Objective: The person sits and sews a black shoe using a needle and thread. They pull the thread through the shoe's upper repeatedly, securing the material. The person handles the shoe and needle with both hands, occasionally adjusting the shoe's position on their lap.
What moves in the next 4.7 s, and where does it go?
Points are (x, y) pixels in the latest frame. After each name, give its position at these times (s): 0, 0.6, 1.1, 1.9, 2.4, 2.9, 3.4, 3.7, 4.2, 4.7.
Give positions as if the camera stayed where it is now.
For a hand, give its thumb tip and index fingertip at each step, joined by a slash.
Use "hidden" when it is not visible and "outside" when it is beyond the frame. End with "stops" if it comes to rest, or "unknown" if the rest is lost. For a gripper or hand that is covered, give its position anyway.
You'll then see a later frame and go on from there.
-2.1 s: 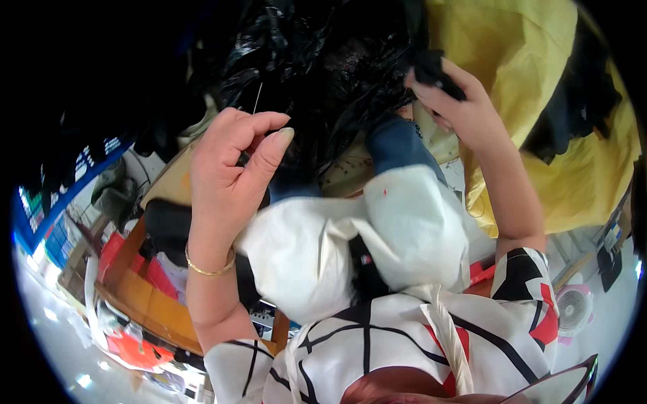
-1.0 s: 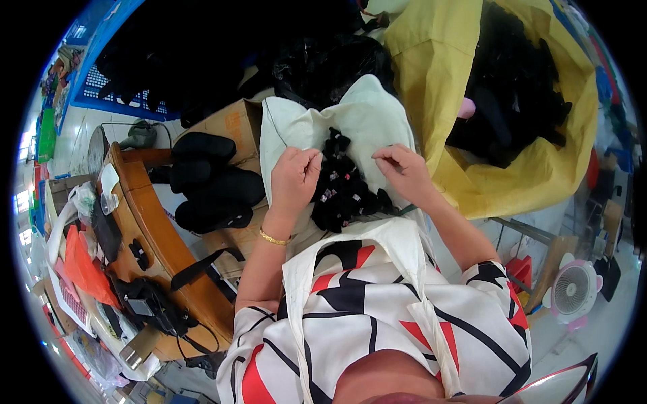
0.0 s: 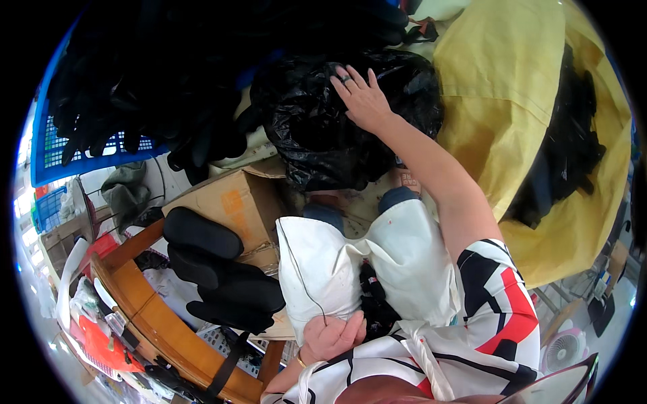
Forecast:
black plastic bag: (344, 119) (463, 113) (529, 395) (545, 375) (519, 345) (497, 330) (496, 334) (496, 341) (496, 340) (509, 362)
sewing needle with black thread: (339, 313) (348, 298) hidden hidden hidden hidden hidden hidden hidden hidden
left hand: (355, 321)/(361, 312) (362, 303)/(364, 303) (494, 343)/(502, 322) (520, 365)/(532, 346) (495, 347)/(495, 339) (487, 317)/(472, 316) (491, 299)/(476, 301) (492, 300)/(477, 301) (491, 301)/(478, 299) (503, 302)/(493, 296)
right hand: (349, 100)/(339, 83) (568, 115)/(566, 93) (479, 388)/(495, 378) (556, 372)/(560, 364) (524, 364)/(525, 360) (454, 320)/(460, 309) (444, 351)/(442, 345) (441, 365)/(437, 358) (441, 364)/(437, 355) (464, 394)/(461, 391)

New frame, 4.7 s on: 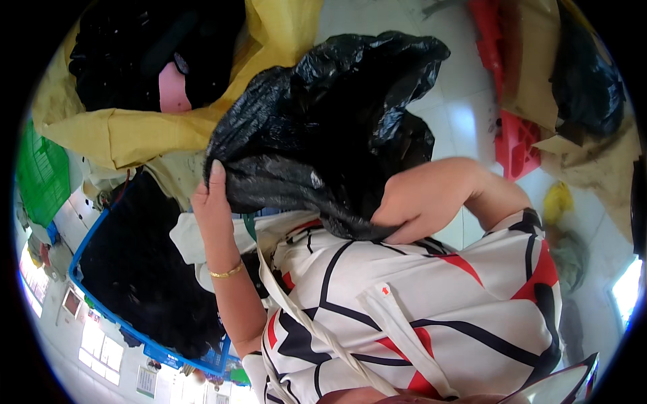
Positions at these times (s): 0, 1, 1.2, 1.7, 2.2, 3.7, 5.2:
black plastic bag: (329, 131) (281, 151) (266, 156) (315, 117) (381, 81) (242, 215) (242, 215)
sewing needle with black thread: hidden hidden hidden hidden (223, 190) (232, 288) (181, 137)
left hand: (217, 164)/(228, 161) (169, 228)/(184, 200) (159, 239)/(167, 201) (175, 192)/(194, 171) (259, 209)/(235, 193) (242, 286)/(215, 280) (231, 283)/(232, 279)
right hand: (391, 239)/(398, 229) (285, 145)/(281, 142) (274, 146)/(271, 144) (376, 108)/(373, 106) (368, 97)/(365, 93) (239, 293)/(235, 288) (176, 134)/(170, 130)

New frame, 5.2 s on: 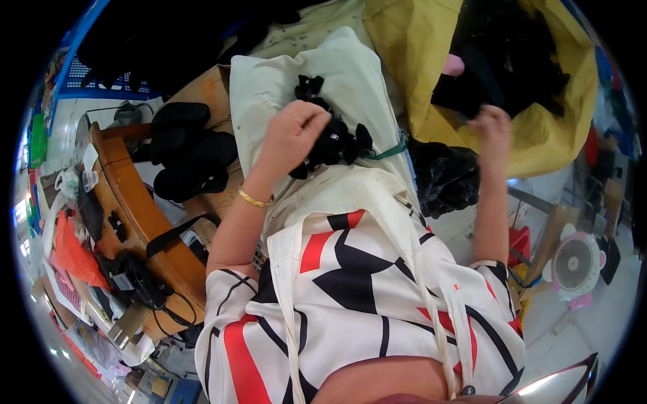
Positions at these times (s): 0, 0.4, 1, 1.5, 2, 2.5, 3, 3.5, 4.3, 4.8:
sewing needle with black thread: (479, 116) (387, 103) (344, 121) (360, 136) (349, 137) (355, 134) (349, 113) (346, 105) (338, 152) (335, 160)
small black bow: hidden (363, 113) (346, 127) (337, 139) (333, 129) (339, 143) (338, 116) (325, 122) (335, 159) (335, 167)
left hand: (324, 119)/(322, 117) (342, 152)/(335, 130) (335, 134)/(333, 126) (331, 143)/(329, 136) (321, 135)/(326, 132) (329, 158)/(334, 156) (290, 104)/(297, 97) (323, 133)/(325, 122) (324, 166)/(326, 150) (325, 171)/(327, 155)
right hand: (487, 119)/(488, 112) (370, 114)/(372, 112) (341, 128)/(347, 124) (339, 133)/(345, 135) (336, 134)/(340, 140) (348, 139)/(343, 153) (341, 113)/(335, 115) (338, 129)/(341, 112) (357, 151)/(349, 151) (358, 157)/(345, 156)

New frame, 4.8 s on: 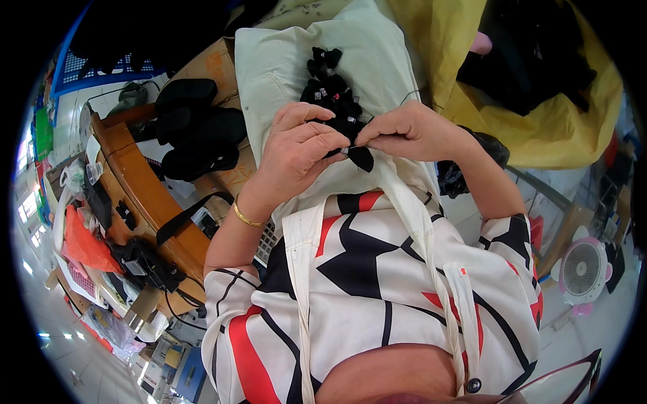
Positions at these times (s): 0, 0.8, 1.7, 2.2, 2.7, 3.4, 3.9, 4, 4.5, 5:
sewing needle with black thread: (353, 146) (350, 154) (337, 160) (566, 67) (546, 54) (336, 84) (338, 87) (333, 94) (290, 123) (278, 125)
small black bow: (353, 155) (353, 167) (337, 149) (275, 124) (253, 123) hidden hidden hidden hidden hidden
black fabric shoe: (214, 128) (214, 128) (214, 128) (214, 128) (214, 128) (223, 131) (240, 106) (283, 115) (295, 113) (297, 115)
left hand: (341, 158)/(344, 142) (342, 167)/(346, 155) (346, 154)/(345, 145) (272, 130)/(267, 126) (255, 128)/(248, 125) (179, 153)/(183, 152) (234, 142)/(221, 139) (271, 151)/(257, 142) (271, 133)/(274, 135) (268, 129)/(274, 126)
right hand: (377, 144)/(364, 142) (362, 157)/(355, 154) (350, 169)/(345, 163) (580, 76)/(582, 92) (558, 59)/(560, 66) (335, 95)/(338, 88) (333, 100)/(334, 96) (327, 104)/(326, 101) (299, 138)/(294, 130) (294, 128)/(293, 126)

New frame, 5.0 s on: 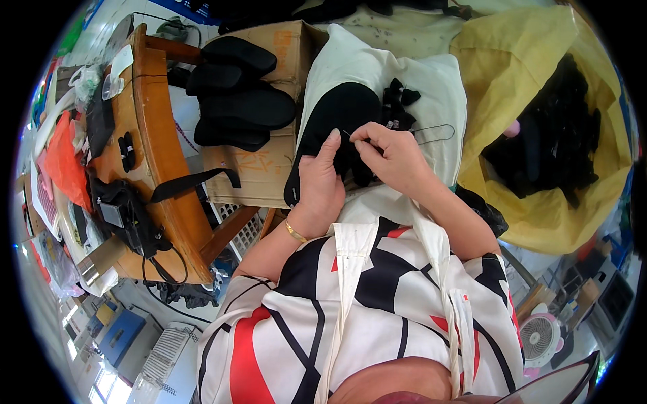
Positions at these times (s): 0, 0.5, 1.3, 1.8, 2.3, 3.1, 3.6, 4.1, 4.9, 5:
sewing needle with black thread: (348, 134) (349, 137) (350, 137) (353, 129) (461, 130) (561, 210) (542, 174) (413, 151) stops
black fabric shoe: (334, 126) (335, 127) (336, 127) (326, 137) (373, 71) (407, 127) (396, 121) (389, 108) stops
left hand: (335, 133)/(338, 133) (336, 135)/(340, 134) (339, 138)/(343, 141) (359, 142)/(362, 139) (393, 109)/(384, 96) (406, 142)/(415, 128) (405, 141)/(399, 134) (391, 131)/(397, 137) stops
right hand: (362, 145)/(360, 142) (364, 146)/(361, 143) (362, 145)/(362, 141) (365, 133)/(370, 128) (491, 119)/(475, 114) (573, 215)/(569, 213) (549, 182)/(549, 178) (423, 164)/(420, 155) stops

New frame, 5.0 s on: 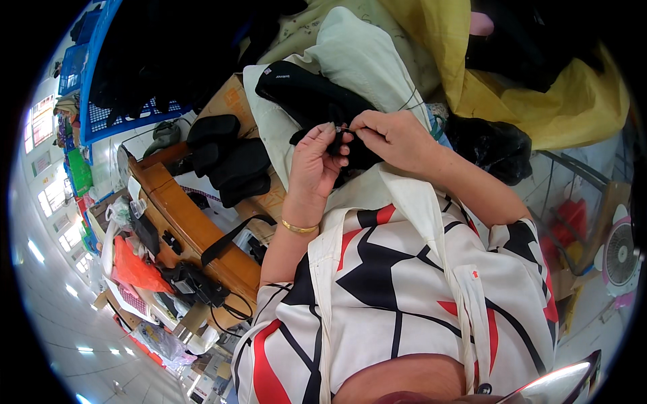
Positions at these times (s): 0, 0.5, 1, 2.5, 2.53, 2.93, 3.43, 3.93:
sewing needle with black thread: (346, 129) (362, 134) (365, 138) (340, 128) (353, 128) (580, 57) (579, 69) (348, 164)
small black bow: (336, 135) (358, 142) (359, 140) (350, 163) (350, 165) (352, 181) (345, 176) (349, 180)
black fabric shoe: (317, 103) (318, 103) (317, 103) (330, 124) (329, 123) (335, 125) stops
left hand: (327, 127)/(335, 126) (351, 133)/(347, 129) (358, 132)/(355, 129) (352, 167)/(349, 158) (352, 169)/(349, 160) (346, 184)/(347, 175) (340, 178)/(339, 171) (340, 183)/(341, 178)
right hand: (363, 135)/(358, 129) (366, 134)/(372, 140) (368, 135)/(356, 119) (347, 134)/(353, 132) (358, 121)/(361, 128) unknown

